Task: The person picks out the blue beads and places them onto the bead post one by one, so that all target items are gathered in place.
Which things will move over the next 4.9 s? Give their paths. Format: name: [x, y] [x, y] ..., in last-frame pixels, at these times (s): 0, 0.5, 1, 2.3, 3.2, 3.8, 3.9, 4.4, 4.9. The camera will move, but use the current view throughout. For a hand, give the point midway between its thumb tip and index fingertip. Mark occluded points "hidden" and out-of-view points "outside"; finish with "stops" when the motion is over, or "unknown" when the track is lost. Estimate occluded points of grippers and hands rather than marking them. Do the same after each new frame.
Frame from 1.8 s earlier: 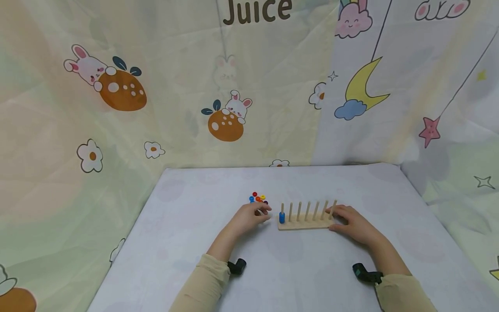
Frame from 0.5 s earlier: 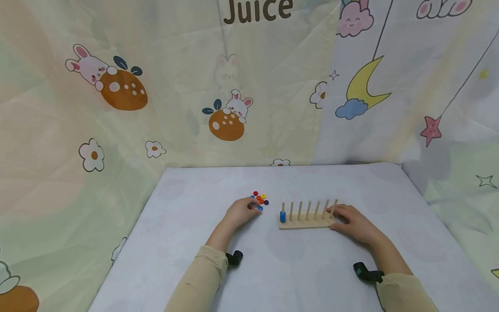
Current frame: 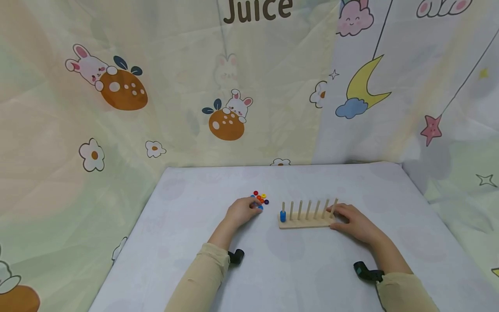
blue bead: [260, 207] [260, 205] [261, 201] [283, 200] [283, 206] [283, 210] stops
left hand: [263, 209] [263, 208] [264, 204] [286, 202] [286, 207] [286, 212] [286, 212] [279, 211] [262, 206]

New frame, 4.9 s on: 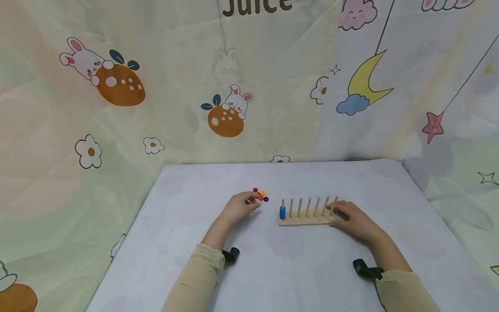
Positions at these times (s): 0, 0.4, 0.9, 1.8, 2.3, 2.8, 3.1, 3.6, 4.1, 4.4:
blue bead: hidden [252, 199] [253, 200] [254, 200] [254, 200] [255, 197] [259, 196] [273, 194] [283, 198] [283, 199]
left hand: [262, 203] [255, 201] [255, 201] [256, 202] [257, 203] [259, 200] [262, 198] [276, 197] [286, 201] [286, 202]

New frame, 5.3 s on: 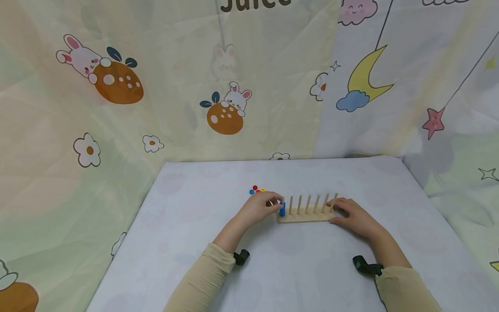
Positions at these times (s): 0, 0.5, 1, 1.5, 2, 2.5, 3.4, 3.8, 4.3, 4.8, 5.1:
blue bead: [251, 192] [251, 192] [251, 192] [251, 192] [251, 192] [252, 191] [251, 192] [254, 186] [273, 189] [282, 193] [283, 197]
left hand: [285, 205] [283, 204] [268, 199] [252, 194] [252, 193] [253, 193] [253, 193] [258, 190] [276, 193] [285, 197] [286, 199]

